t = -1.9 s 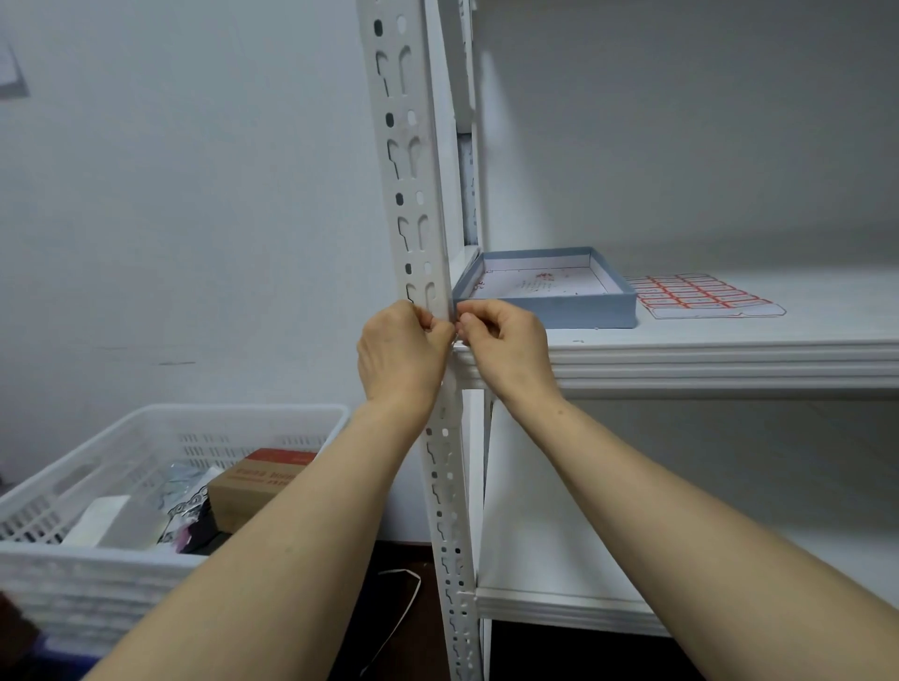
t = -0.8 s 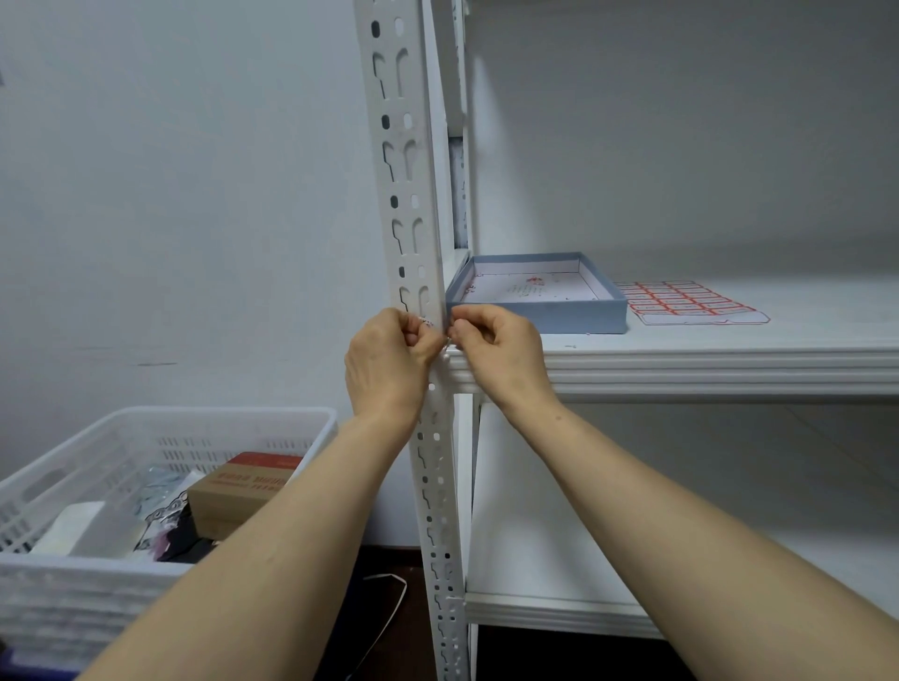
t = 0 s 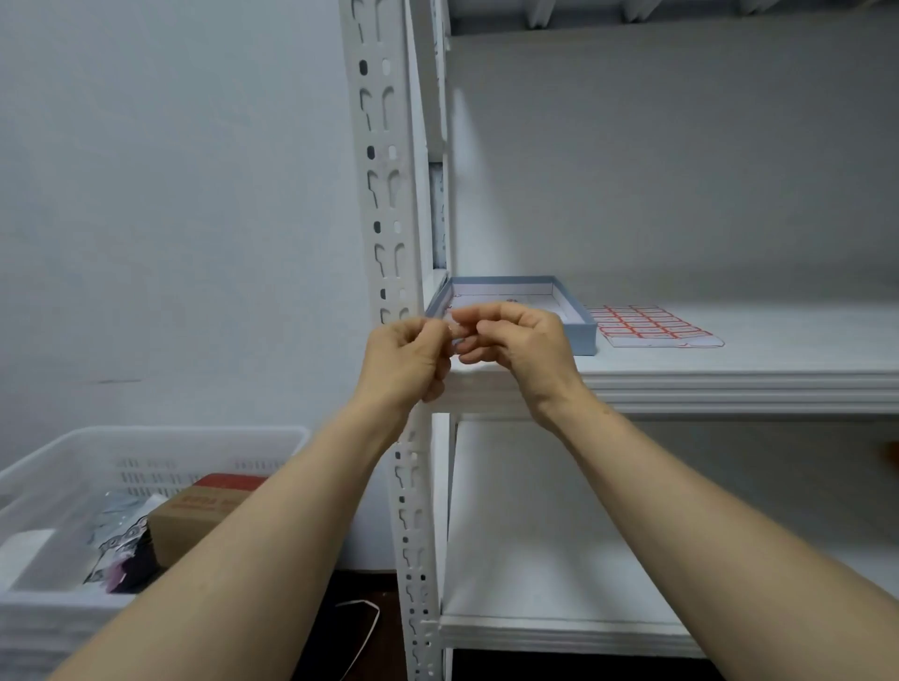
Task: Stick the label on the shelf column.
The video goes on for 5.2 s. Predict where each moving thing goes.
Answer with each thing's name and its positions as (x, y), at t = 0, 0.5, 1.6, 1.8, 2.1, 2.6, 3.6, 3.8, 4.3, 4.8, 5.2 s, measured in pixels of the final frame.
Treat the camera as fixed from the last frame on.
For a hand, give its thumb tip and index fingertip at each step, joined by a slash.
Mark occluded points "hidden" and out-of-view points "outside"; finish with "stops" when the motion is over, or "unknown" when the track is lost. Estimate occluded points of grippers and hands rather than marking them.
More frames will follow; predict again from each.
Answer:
left hand: (452, 330)/(458, 349) (515, 265)/(538, 286) (521, 291)/(518, 265) (437, 330)/(389, 276) (423, 343)/(387, 325) (413, 339)/(406, 332) (403, 343)/(399, 343) (405, 340)/(408, 335) (402, 348)/(407, 309) (400, 345)/(398, 307) (399, 348)/(399, 307)
right hand: (479, 329)/(455, 320) (571, 281)/(548, 272) (540, 286)/(512, 274) (475, 340)/(453, 307) (430, 357)/(418, 314) (438, 372)/(409, 317) (430, 376)/(416, 312) (434, 376)/(413, 314) stops

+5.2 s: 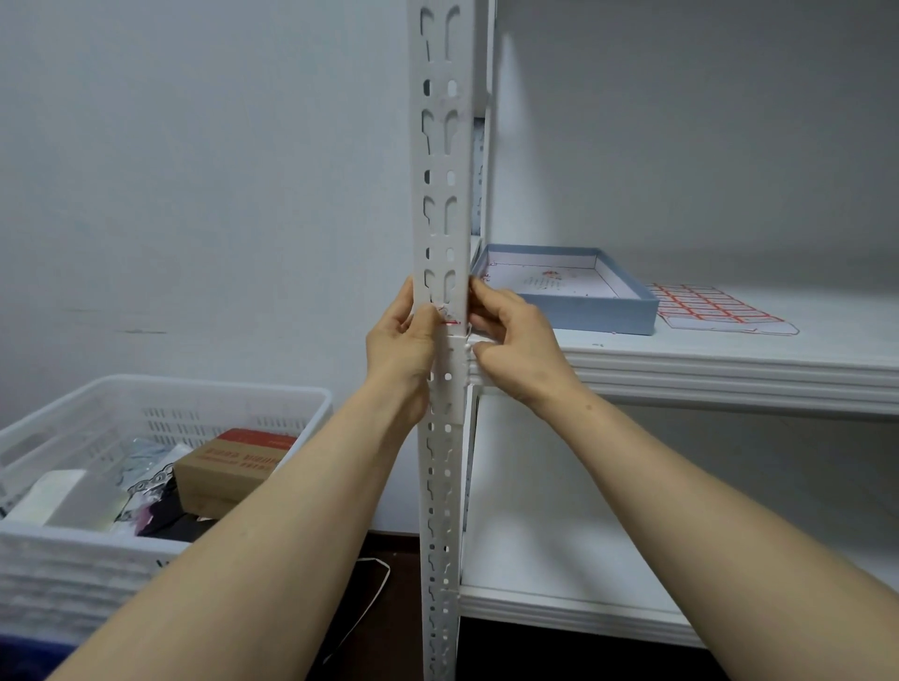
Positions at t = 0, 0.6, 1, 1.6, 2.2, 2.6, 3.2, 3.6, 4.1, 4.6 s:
left hand: (439, 315)/(440, 270) (440, 312)/(440, 273) (440, 312)/(439, 271) (438, 305)/(454, 280) (426, 250)/(438, 258) stops
right hand: (477, 351)/(455, 277) (477, 350)/(455, 276) (479, 349)/(459, 274) (465, 309)/(473, 272) (454, 283)/(464, 310) (453, 290)/(459, 293) (442, 292)/(461, 307) (452, 295)/(461, 300) (456, 300)/(463, 306) (444, 283)/(457, 303)

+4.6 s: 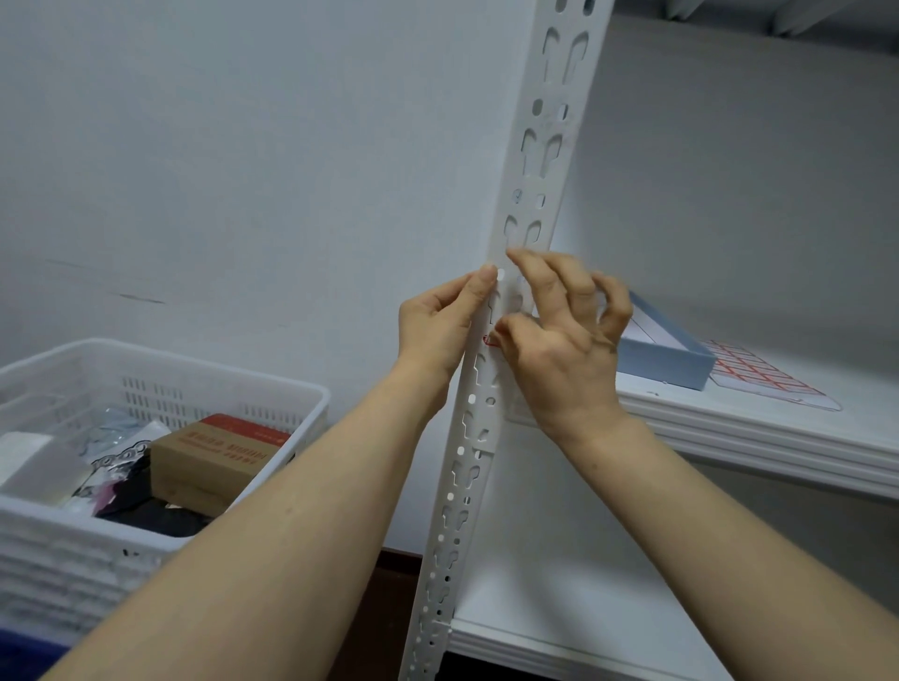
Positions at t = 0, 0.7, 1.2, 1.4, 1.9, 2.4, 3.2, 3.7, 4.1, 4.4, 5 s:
left hand: (497, 269)/(501, 278) (494, 272)/(498, 279) (596, 284)/(595, 222) (618, 284)/(639, 266) (615, 290)/(622, 276) (638, 310)/(648, 288) (632, 282)/(634, 296) (656, 273)/(630, 299) (654, 285)/(616, 303) (660, 269)/(667, 278) (517, 237)/(518, 266)
right hand: (509, 309)/(521, 331) (508, 315)/(518, 325) (652, 251)/(674, 278) (650, 278)/(670, 293) (637, 301)/(634, 305) (650, 306)/(648, 313) (666, 305)/(645, 285) (679, 298)/(672, 288) (669, 282)/(682, 307) (658, 294)/(653, 283) (515, 335)/(518, 330)

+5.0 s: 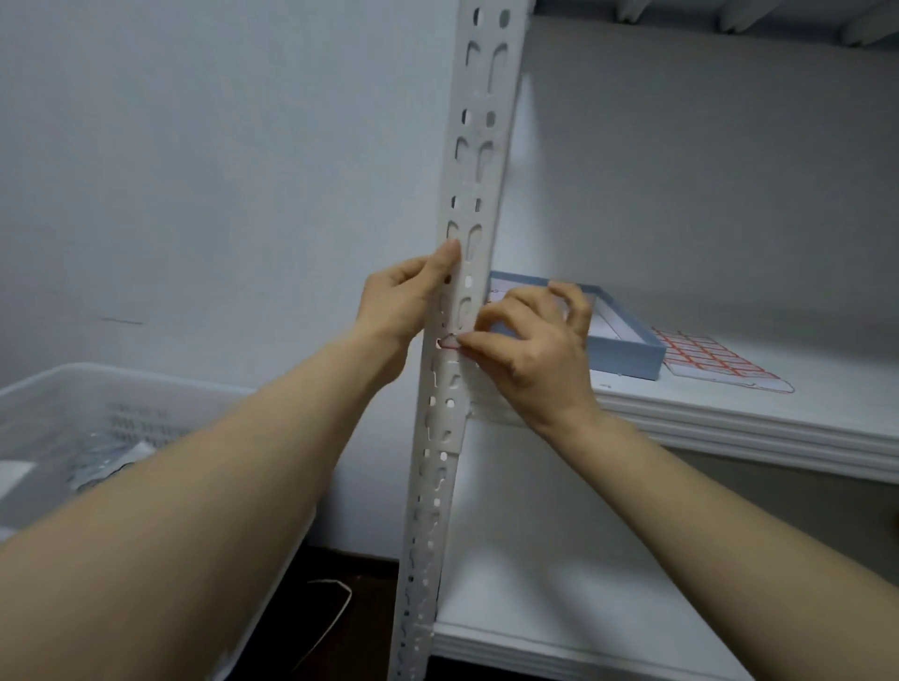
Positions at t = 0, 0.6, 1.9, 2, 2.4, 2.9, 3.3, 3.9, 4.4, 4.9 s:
left hand: (459, 241)/(465, 269) (457, 246)/(464, 274) (458, 244)/(463, 277) (458, 243)/(461, 277) (461, 242)/(452, 290) (459, 242)/(449, 291) (456, 276)/(464, 271) (447, 255)/(457, 278) (451, 251)/(458, 283) (452, 253)/(457, 286)
right hand: (465, 336)/(468, 331) (463, 309)/(464, 329) (456, 325)/(462, 333) (455, 328)/(463, 335) (462, 335)/(470, 337) (458, 349)/(467, 341) (455, 315)/(455, 334) (466, 321)/(455, 314) (478, 327)/(485, 331) (468, 319)/(481, 332)

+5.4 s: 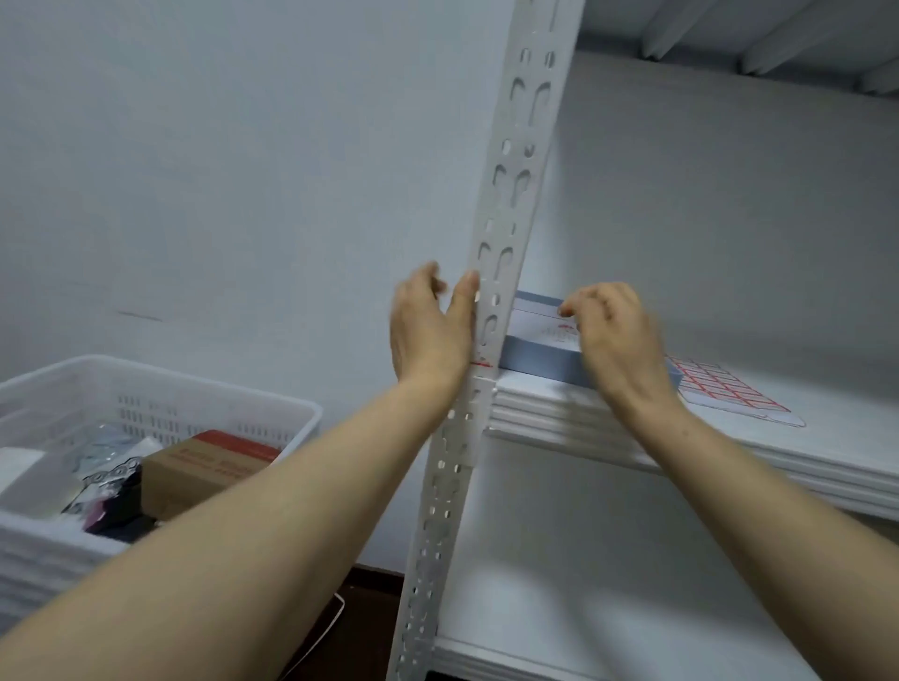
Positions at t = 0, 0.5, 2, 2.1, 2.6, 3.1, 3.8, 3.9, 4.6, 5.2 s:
left hand: (467, 277)/(455, 271) (658, 282)/(653, 258) (610, 295)/(609, 320) (609, 319)/(598, 319) (630, 314)/(606, 319) (617, 319)/(604, 313) (492, 374)/(457, 326) (494, 366)/(480, 345) (479, 364)/(474, 344) (490, 362)/(466, 323)
right hand: (576, 299)/(560, 321) (653, 294)/(651, 289) (642, 312)/(652, 314) (638, 312)/(649, 314) (636, 333)/(641, 322) (646, 324)/(627, 312) (513, 373)/(489, 322) (512, 380)/(484, 321) (509, 391)/(494, 322) (516, 401)/(502, 323)

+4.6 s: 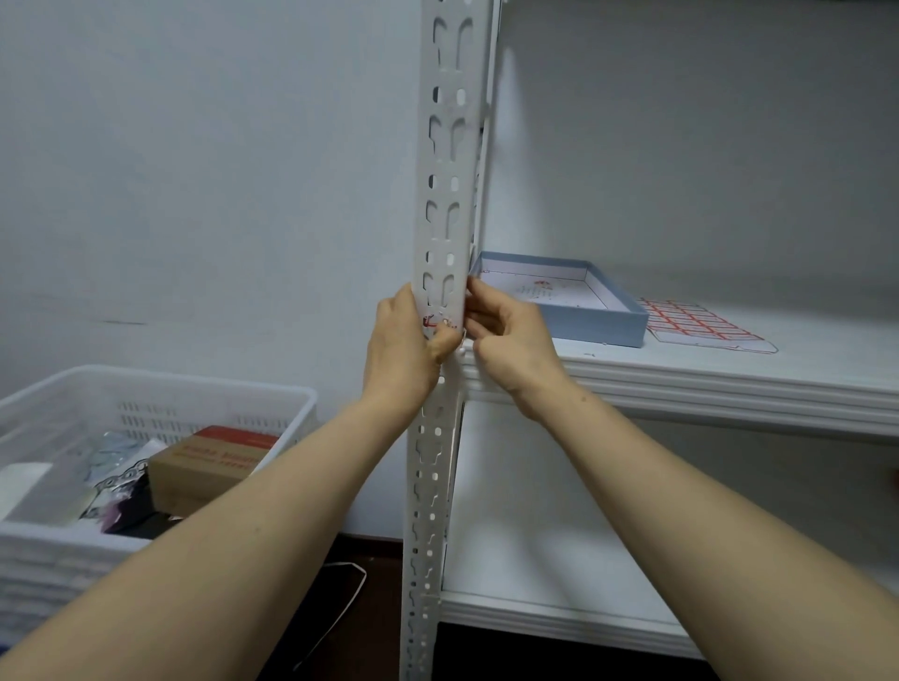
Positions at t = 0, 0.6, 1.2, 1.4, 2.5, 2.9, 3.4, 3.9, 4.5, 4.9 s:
left hand: (442, 327)/(435, 308) (453, 324)/(428, 288) (446, 337)/(421, 289) (453, 329)/(425, 287) (447, 342)/(423, 287) (453, 332)/(424, 286) (459, 327)/(423, 287) (455, 332)/(423, 286) (446, 343)/(417, 288) (452, 329)/(440, 331)
right hand: (474, 351)/(453, 283) (483, 359)/(462, 284) (473, 359)/(462, 283) (483, 363)/(464, 284) stops

